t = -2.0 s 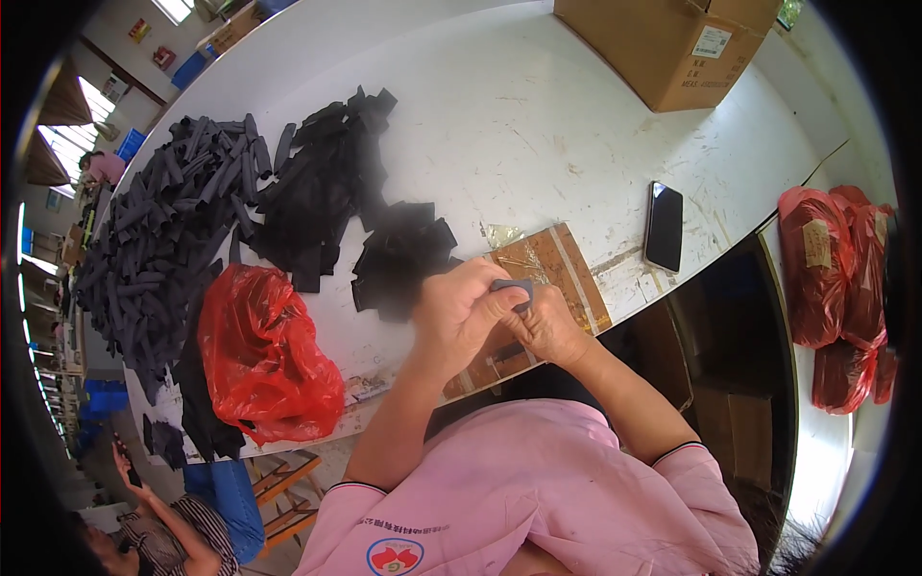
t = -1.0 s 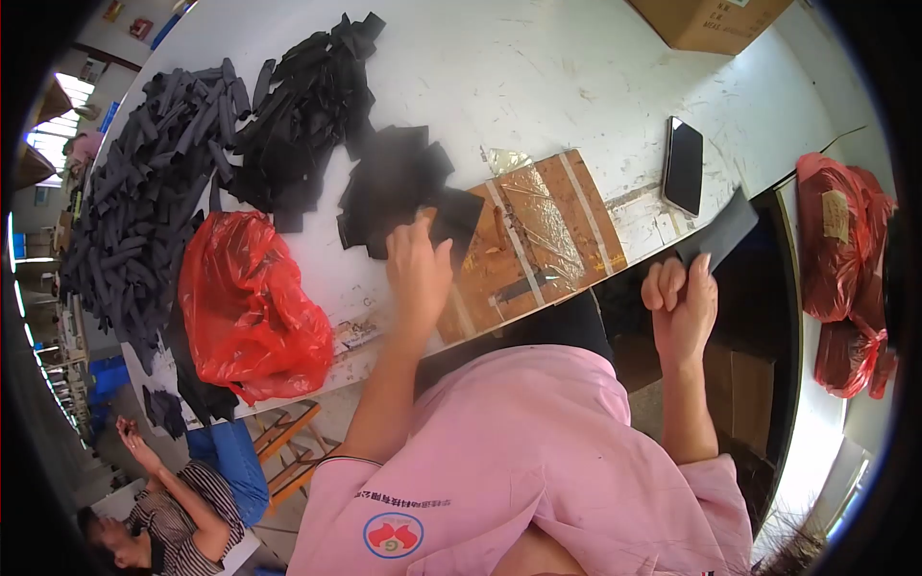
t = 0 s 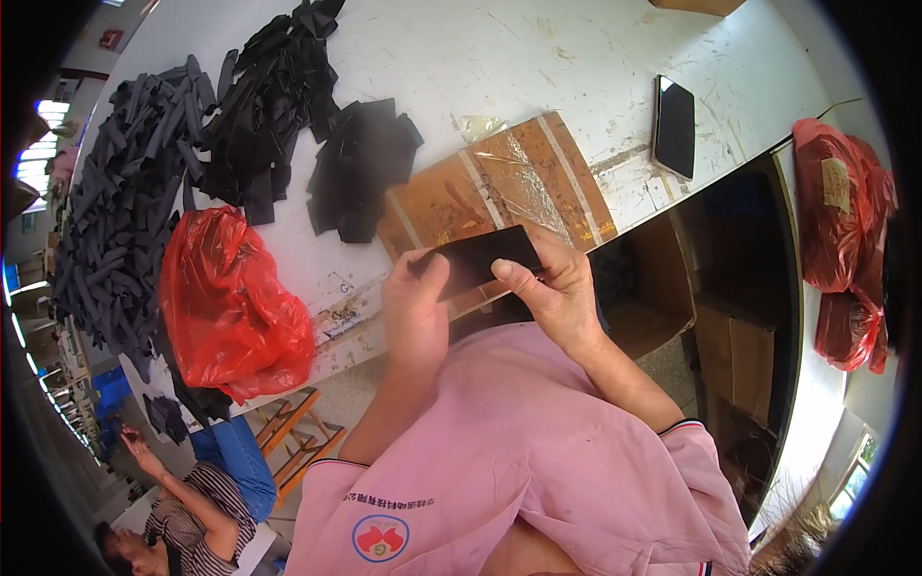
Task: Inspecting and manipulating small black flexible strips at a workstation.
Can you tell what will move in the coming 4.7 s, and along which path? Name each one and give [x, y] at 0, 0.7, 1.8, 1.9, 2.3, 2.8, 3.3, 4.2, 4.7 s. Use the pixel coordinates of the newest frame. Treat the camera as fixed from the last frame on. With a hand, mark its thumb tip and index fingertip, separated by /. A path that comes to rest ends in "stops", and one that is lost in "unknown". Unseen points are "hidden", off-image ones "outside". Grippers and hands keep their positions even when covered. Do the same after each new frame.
black fabric strip: [478, 259] [505, 268] [438, 248] [451, 248] [486, 326] [468, 264] [457, 202] [436, 207] [482, 193]
left hand: [434, 262]/[440, 241] [472, 285]/[475, 283] [436, 286]/[431, 255] [426, 271]/[420, 247] [476, 352]/[488, 302] [446, 251]/[425, 236] [431, 201]/[451, 169] [418, 227]/[415, 203] [512, 205]/[499, 182]
right hand: [498, 271]/[501, 264] [521, 271]/[520, 253] [461, 274]/[457, 275] [463, 282]/[461, 288] [499, 292]/[499, 293] [489, 237]/[500, 242] [477, 170]/[479, 201] [468, 226]/[502, 216] [485, 224]/[488, 214]

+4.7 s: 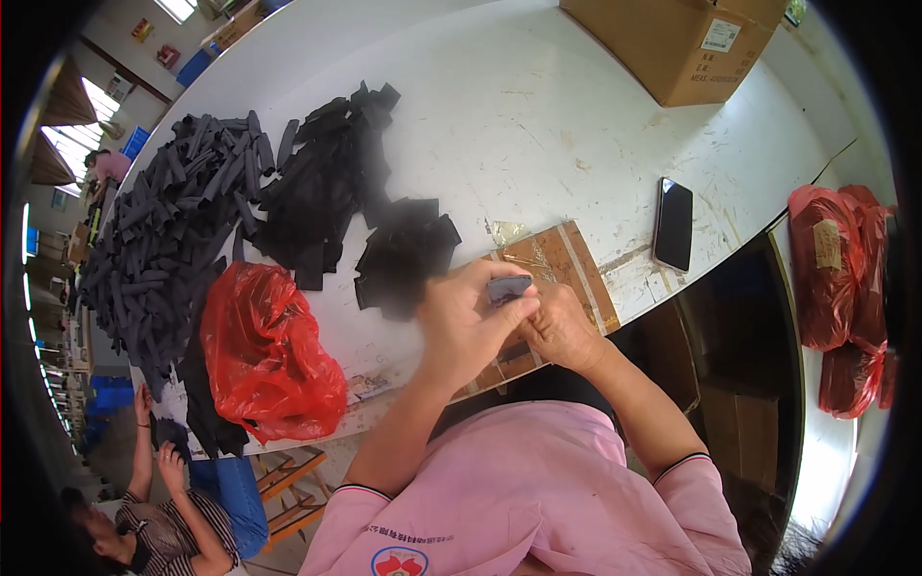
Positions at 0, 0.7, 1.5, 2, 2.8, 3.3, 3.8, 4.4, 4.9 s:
black fabric strip: [507, 289] [476, 299] [583, 260] [629, 349] hidden hidden hidden hidden hidden
black fabric strip: hidden hidden hidden hidden [422, 318] [447, 313] [452, 333] [449, 328] [458, 328]
black fabric strip: hidden hidden hidden hidden [425, 325] [419, 332] [467, 324] stops
left hand: [530, 301]/[521, 282] [435, 293]/[447, 279] [388, 227]/[371, 217] [350, 219]/[342, 217] [384, 324]/[391, 309] [396, 337]/[387, 329] [436, 347]/[433, 343] [446, 354]/[440, 350] [444, 347]/[443, 335]
right hand: [507, 315]/[510, 306] [500, 315]/[522, 309] [537, 295]/[540, 296] [623, 362]/[634, 374] [444, 326]/[463, 332] [442, 322]/[449, 318] [479, 345]/[471, 336] [468, 361]/[465, 351] [467, 355]/[475, 373]

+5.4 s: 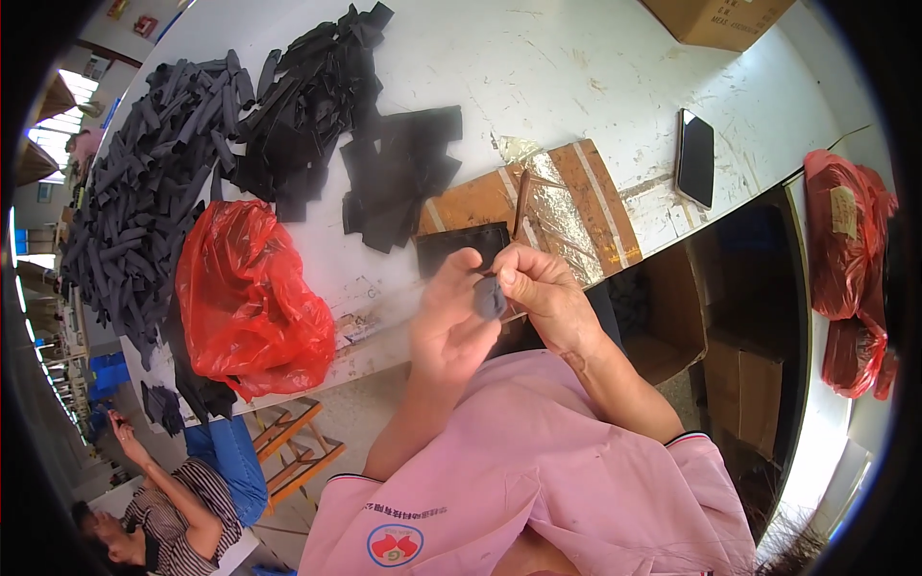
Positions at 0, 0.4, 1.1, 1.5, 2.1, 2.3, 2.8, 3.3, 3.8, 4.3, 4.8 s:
black fabric strip: [488, 295] [499, 264] [507, 210] [508, 217] [516, 211] [507, 203] [540, 214] [482, 205] [488, 204] [677, 279] hidden
left hand: [479, 293]/[468, 248] [495, 267]/[490, 249] [468, 193]/[487, 169] [479, 221]/[499, 183] [493, 195]/[498, 197] [482, 197]/[477, 190] [553, 223]/[531, 210] [420, 193]/[439, 183] [442, 185]/[453, 177] [364, 171]/[354, 172] [351, 201]/[350, 197]
right hand: [502, 267]/[500, 283] [504, 268]/[522, 257] [519, 189]/[524, 219] [521, 192]/[525, 224] [502, 251]/[534, 208] [511, 230]/[532, 192] [520, 233]/[542, 231] [512, 233]/[546, 225] [510, 232]/[543, 233] [666, 292]/[655, 314] [496, 322]/[505, 299]

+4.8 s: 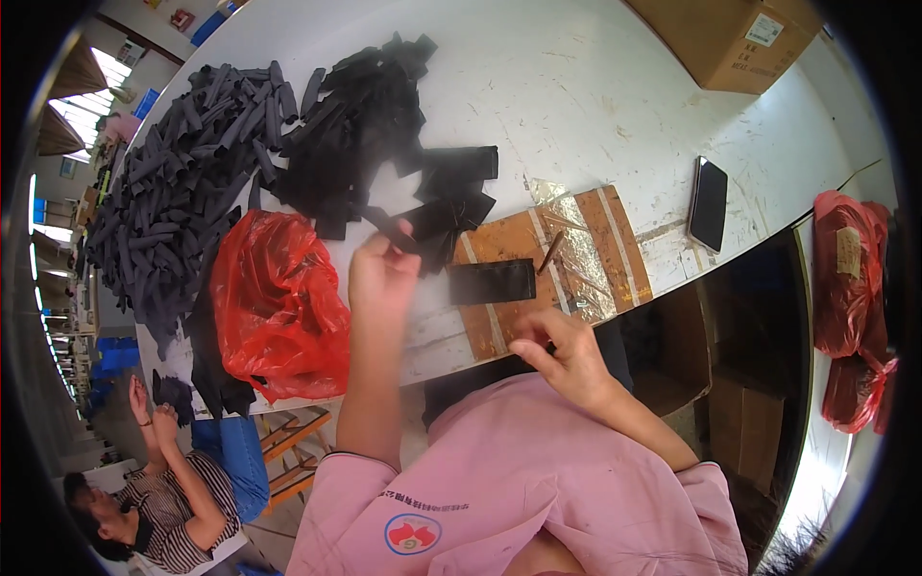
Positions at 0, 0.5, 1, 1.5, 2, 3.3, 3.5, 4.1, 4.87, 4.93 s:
black fabric strip: [390, 230] [524, 311] [527, 308] [521, 315] [516, 312] [504, 307] [527, 307] [540, 302] [533, 245] [534, 256]
left hand: [389, 229]/[388, 224] [508, 326]/[512, 325] [509, 327]/[504, 312] [494, 315]/[493, 310] [499, 331]/[499, 332] [495, 316]/[496, 303] [513, 321]/[510, 298] [544, 310]/[542, 293] [507, 242]/[532, 215] [516, 254]/[533, 225]
right hand: [517, 349]/[526, 329] [526, 312]/[526, 296] [529, 317]/[538, 303] [517, 329]/[524, 319] [534, 336]/[533, 322] [518, 320]/[518, 327] [534, 306]/[535, 318] [550, 303]/[562, 298] [556, 222]/[553, 252] [554, 234]/[551, 260]

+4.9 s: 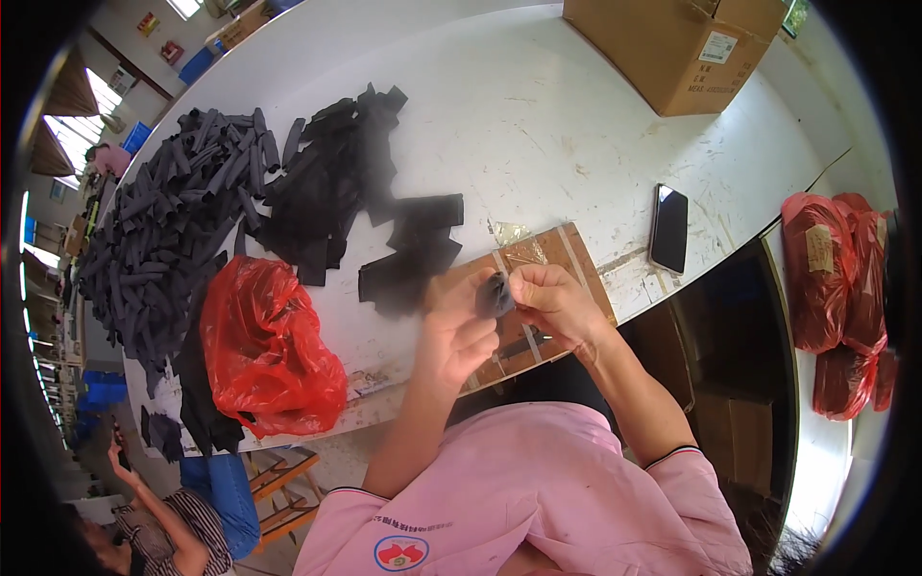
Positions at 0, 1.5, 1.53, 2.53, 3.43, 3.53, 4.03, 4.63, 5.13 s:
black fabric strip: [494, 294] [517, 287] [520, 292] hidden hidden hidden hidden hidden hidden
black fabric strip: hidden hidden hidden [386, 192] [511, 338] [514, 334] [504, 343] [473, 330] [488, 321]
left hand: [477, 292]/[493, 265] [524, 285]/[520, 273] [515, 285]/[514, 270] [372, 207]/[372, 208] [465, 329]/[485, 318] [475, 337]/[484, 326] [496, 344]/[492, 344] [487, 349]/[485, 348] [475, 357]/[469, 334]
right hand: [511, 272]/[511, 296] [502, 306]/[515, 296] [502, 307]/[518, 296] [609, 369]/[617, 379] [504, 345]/[510, 344] [507, 340]/[516, 338] [516, 349]/[517, 337] [495, 351]/[494, 336] [494, 348]/[496, 349]

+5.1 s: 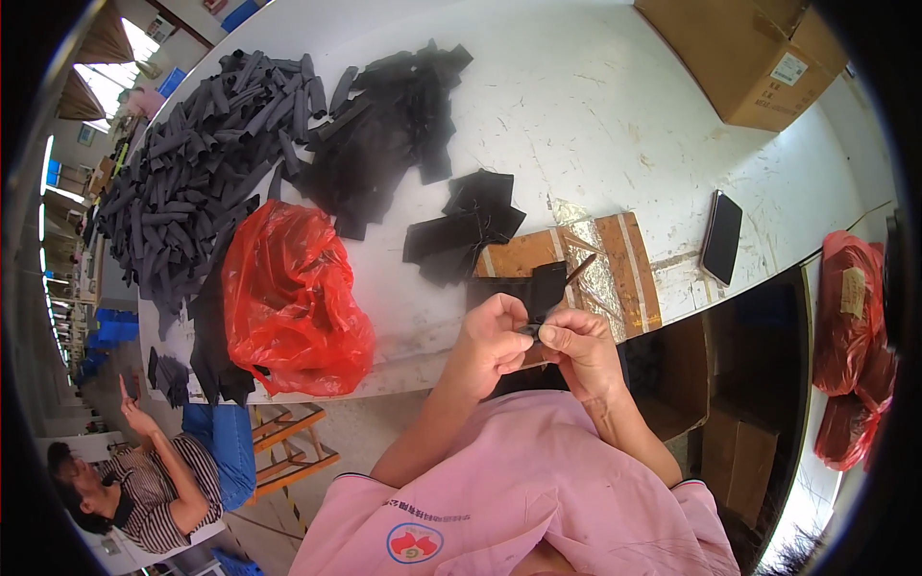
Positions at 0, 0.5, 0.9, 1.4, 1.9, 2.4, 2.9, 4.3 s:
black fabric strip: [542, 302] [530, 352] [548, 360] [548, 270] [579, 271] [554, 269] [574, 274] [676, 349]
left hand: [523, 339]/[520, 313] [519, 356]/[525, 315] [558, 362]/[556, 327] [527, 258]/[554, 240] [562, 265]/[565, 234] [582, 281]/[584, 257] [595, 277]/[590, 251] [507, 278]/[503, 277]
right hand: [545, 332]/[546, 333] [549, 334]/[549, 351] [577, 326]/[575, 336] [580, 246]/[577, 278] [580, 245]/[572, 257] [557, 292]/[572, 281] [558, 291]/[574, 282] [649, 371]/[647, 374]

